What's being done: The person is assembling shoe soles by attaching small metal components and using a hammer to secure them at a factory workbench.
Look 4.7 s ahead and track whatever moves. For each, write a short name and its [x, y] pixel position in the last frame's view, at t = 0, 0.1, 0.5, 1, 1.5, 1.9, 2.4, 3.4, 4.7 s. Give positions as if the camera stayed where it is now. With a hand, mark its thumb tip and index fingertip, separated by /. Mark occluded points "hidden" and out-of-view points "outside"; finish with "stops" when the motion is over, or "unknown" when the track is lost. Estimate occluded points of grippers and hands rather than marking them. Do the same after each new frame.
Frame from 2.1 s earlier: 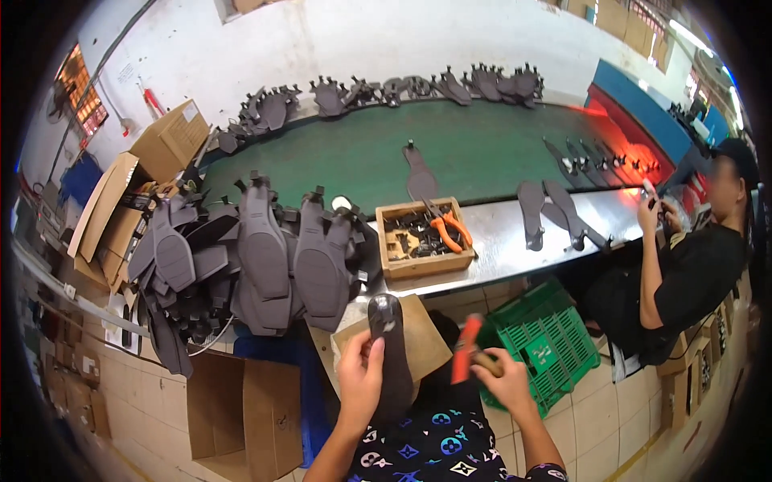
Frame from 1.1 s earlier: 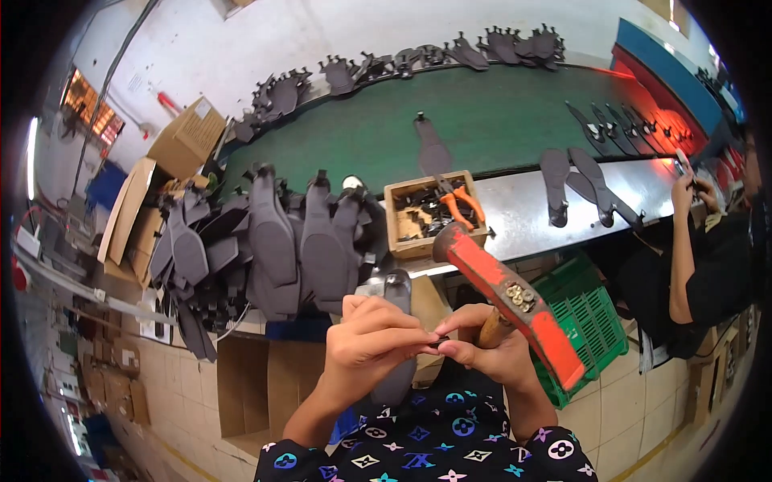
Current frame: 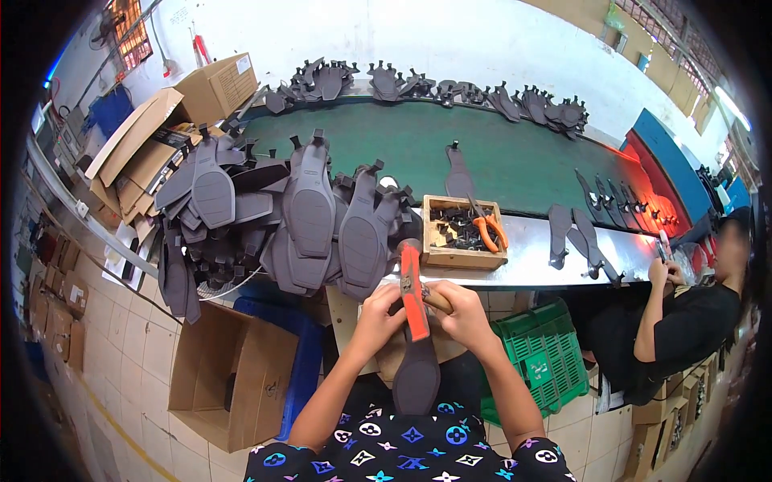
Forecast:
red-headed hammer with wooden handle: [422, 293] [423, 294] [425, 287] [466, 283] [473, 330] [460, 325] [428, 334] stops
dark gray heeled shoe sole: [417, 359] [418, 361] [418, 360] [418, 359] [419, 361] [422, 366] [429, 445] [438, 480] [469, 417]
small black heel tip with metal pin: hidden hidden hidden [419, 301] [422, 326] [424, 351] [427, 390] [442, 417] hidden
left hand: [416, 309]/[410, 291] [417, 309]/[410, 292] [416, 310]/[413, 291] [418, 309]/[418, 293] [421, 318]/[403, 265] [418, 316]/[417, 288] [430, 410]/[419, 411] [436, 442]/[451, 448] [442, 382]/[442, 348]
right hand: [435, 308]/[427, 289] [436, 308]/[428, 289] [430, 306]/[429, 292] [455, 316]/[454, 294] [464, 353]/[466, 325] [459, 345]/[464, 317] [423, 356]/[417, 332] [458, 400]/[419, 421] [529, 367]/[524, 351]

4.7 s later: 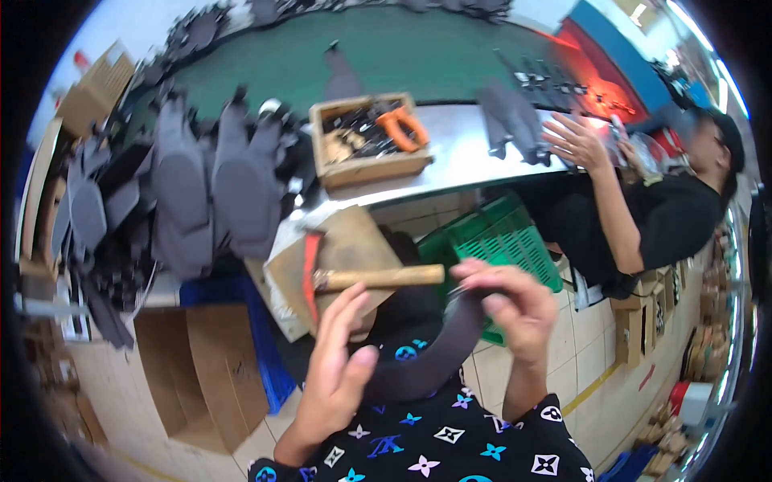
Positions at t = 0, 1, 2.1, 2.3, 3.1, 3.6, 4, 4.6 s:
red-headed hammer with wooden handle: [350, 278] [350, 278] [517, 238] [500, 219] [341, 193] [322, 238] [366, 257] [484, 276]
dark gray heeled shoe sole: [437, 355] [517, 246] stops
dark gray heeled shoe sole: [521, 123] [420, 178] [343, 299] [343, 299] [353, 309] [356, 318] [353, 314] [349, 310]
small black heel tip with metal pin: hidden hidden hidden [378, 166] [330, 225] [330, 230] [331, 233] [331, 238]
left hand: [377, 350]/[369, 298] [380, 255]/[329, 196] [332, 142]/[333, 139] [363, 169]/[371, 154] [334, 242]/[327, 228] [335, 251]/[325, 238] [337, 251]/[335, 233] [341, 266]/[305, 209]
right hand: [491, 301]/[480, 282] [459, 200]/[425, 172] [476, 256]/[465, 254] [454, 241]/[451, 218] [339, 232]/[337, 216] [346, 248]/[336, 233] [390, 298]/[379, 256] [424, 319]/[417, 303]

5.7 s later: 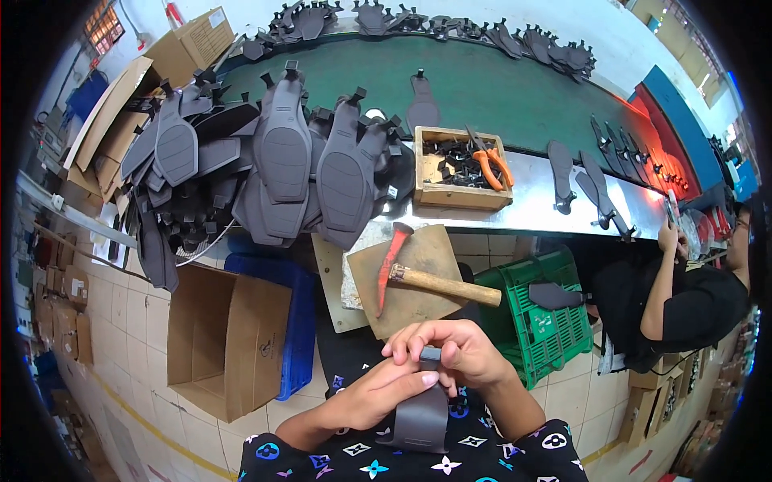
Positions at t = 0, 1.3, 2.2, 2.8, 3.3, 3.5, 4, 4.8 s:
red-headed hammer with wooden handle: [420, 278] [420, 278] [420, 278] [408, 278] [526, 352] [537, 316] [549, 252] [433, 204]
dark gray heeled shoe sole: [422, 412] [446, 367] [189, 136] [177, 142] stops
dark gray heeled shoe sole: [561, 174] [561, 174] [567, 179] [337, 335] [428, 315] [428, 315] [428, 315] [405, 313]
small black heel tip with metal pin: hidden hidden hidden hidden hidden hidden [471, 237] [400, 234]
left hand: [434, 379]/[450, 386] [440, 375]/[450, 340] [178, 96]/[161, 82] [341, 344]/[314, 277] [423, 214]/[422, 197] [433, 160]/[428, 156] [460, 239]/[462, 229] [404, 248]/[400, 232]
right hand: [452, 350]/[409, 359] [456, 314]/[443, 288] [556, 198]/[564, 193] [441, 315]/[451, 265] [489, 376]/[495, 361] [502, 328]/[495, 319] [509, 281]/[504, 251] [409, 245]/[410, 232]

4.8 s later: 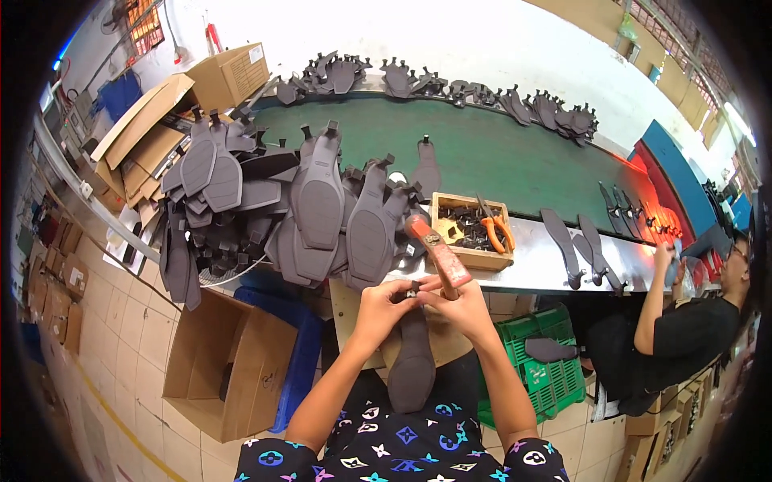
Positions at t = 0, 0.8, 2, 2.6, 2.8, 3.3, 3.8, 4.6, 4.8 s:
red-headed hammer with wooden handle: [444, 263] [413, 282] [527, 293] [427, 342] [427, 342] [427, 342] [427, 342] [432, 348] [505, 363]
dark gray heeled shoe sole: [413, 357] [413, 360] [419, 369] [421, 465] [425, 465] [414, 316] [274, 175] [286, 177] [286, 177]
dark gray heeled shoe sole: [562, 245] [562, 245] [562, 245] [562, 245] [562, 245] [562, 245] [565, 245] [392, 356] [415, 345]
small black heel tip with metal pin: [414, 287] hidden [418, 317] [448, 427] [449, 419] [454, 259] [371, 200] [285, 143] [285, 143]
left hand: [416, 300]/[413, 285] [411, 300]/[407, 286] [416, 333]/[419, 318] [436, 446]/[458, 438] [438, 438]/[452, 423] [400, 322]/[399, 294] [282, 150]/[262, 137] [381, 312]/[370, 292] [409, 304]/[396, 279]
right hand: [422, 296]/[423, 286] [427, 304]/[429, 293] [504, 336]/[516, 307] [458, 424]/[427, 422] [451, 424]/[425, 413] [485, 303]/[499, 265] [578, 278]/[586, 277] [443, 363]/[466, 345] [498, 371]/[507, 371]

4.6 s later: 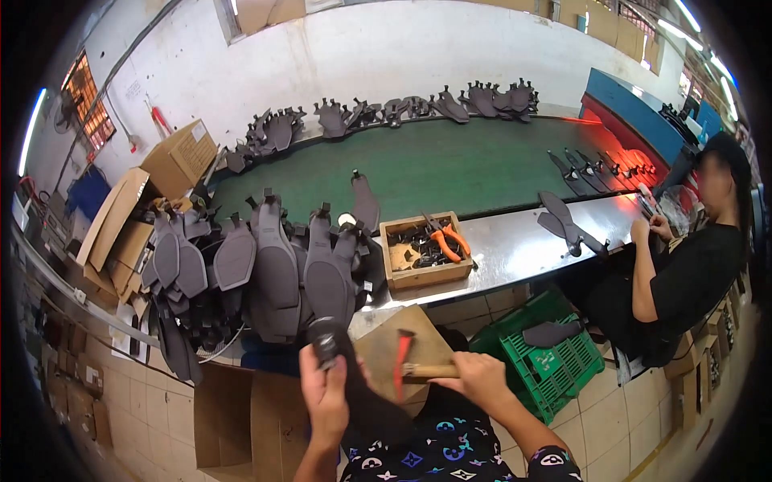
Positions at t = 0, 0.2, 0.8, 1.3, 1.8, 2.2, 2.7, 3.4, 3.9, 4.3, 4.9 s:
red-headed hammer with wooden handle: [422, 370] [502, 364] [521, 332] [500, 338] [418, 279] [395, 303] [374, 330] [460, 345] [438, 329] [406, 365] [406, 365]
dark gray heeled shoe sole: [362, 392] [396, 374] [395, 359] [395, 359] [400, 375] [407, 381] [409, 386] [406, 381] [410, 381] [411, 462] [428, 481]
small black heel tip with metal pin: hidden hidden [423, 255] [412, 355] [377, 317] [381, 325] [383, 327] [385, 331] [396, 370] [409, 415] [434, 438]
left hand: [344, 355]/[334, 338] [384, 337]/[364, 317] [417, 261]/[414, 255] [400, 366]/[413, 357] [387, 326]/[378, 311] [387, 336]/[379, 324] [387, 339]/[380, 327] [388, 344]/[365, 304] [385, 346]/[381, 326] [409, 431]/[426, 434] [435, 453]/[456, 461]
right hand: [436, 382]/[454, 360] [495, 375]/[506, 372] [495, 331]/[491, 319] [417, 369]/[414, 343] [394, 325]/[396, 322] [393, 328]/[387, 318] [400, 333]/[391, 324] [438, 380]/[425, 351] [437, 355]/[431, 328] [416, 394]/[395, 374] [441, 427]/[415, 440]

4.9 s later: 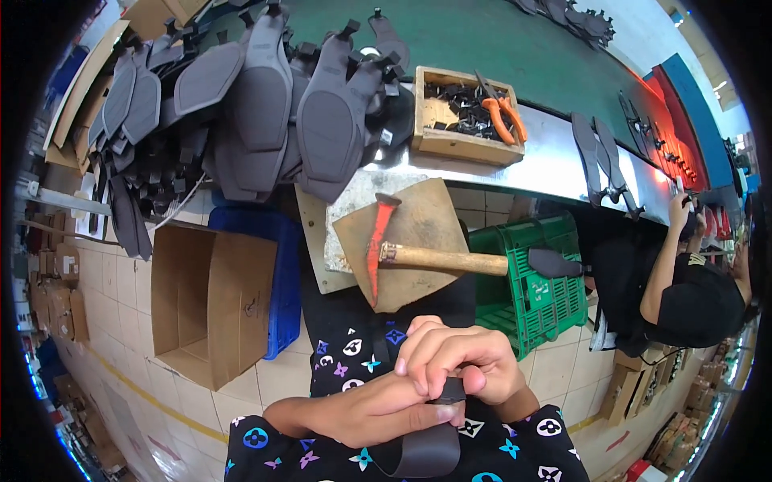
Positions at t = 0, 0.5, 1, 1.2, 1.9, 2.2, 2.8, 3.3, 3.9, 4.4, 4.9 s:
red-headed hammer with wooden handle: [416, 257] [416, 257] [416, 257] [416, 257] [512, 293] [518, 290] [576, 249] [500, 141] [409, 185] [479, 180] [498, 264]
dark gray heeled shoe sole: [428, 443] [458, 301] [268, 99] stops
dark gray heeled shoe sole: [587, 154] [587, 154] [614, 159] [597, 132] [443, 246] [493, 240] [493, 240] [396, 253] [399, 286] [403, 280] [406, 277]
small black heel tip with metal pin: hidden hidden hidden hidden hidden hidden [498, 264] [419, 169] [413, 185] [408, 199] [409, 198]
left hand: [446, 409]/[460, 414] [448, 317]/[447, 277] [260, 88]/[254, 51] [410, 192]/[405, 70] [386, 194]/[376, 168] [422, 116]/[421, 110] [474, 297]/[495, 291] [418, 187]/[411, 168] [406, 212]/[398, 192] [403, 213]/[407, 189] [408, 226]/[376, 150]
right hand: [479, 391]/[426, 389] [527, 247]/[530, 215] [603, 160]/[598, 159] [553, 183]/[516, 155] [505, 302]/[514, 312] [508, 289]/[503, 295] [507, 270]/[496, 240] [458, 178]/[455, 170] [425, 207]/[415, 186] [457, 234]/[457, 204] [471, 290]/[487, 242]

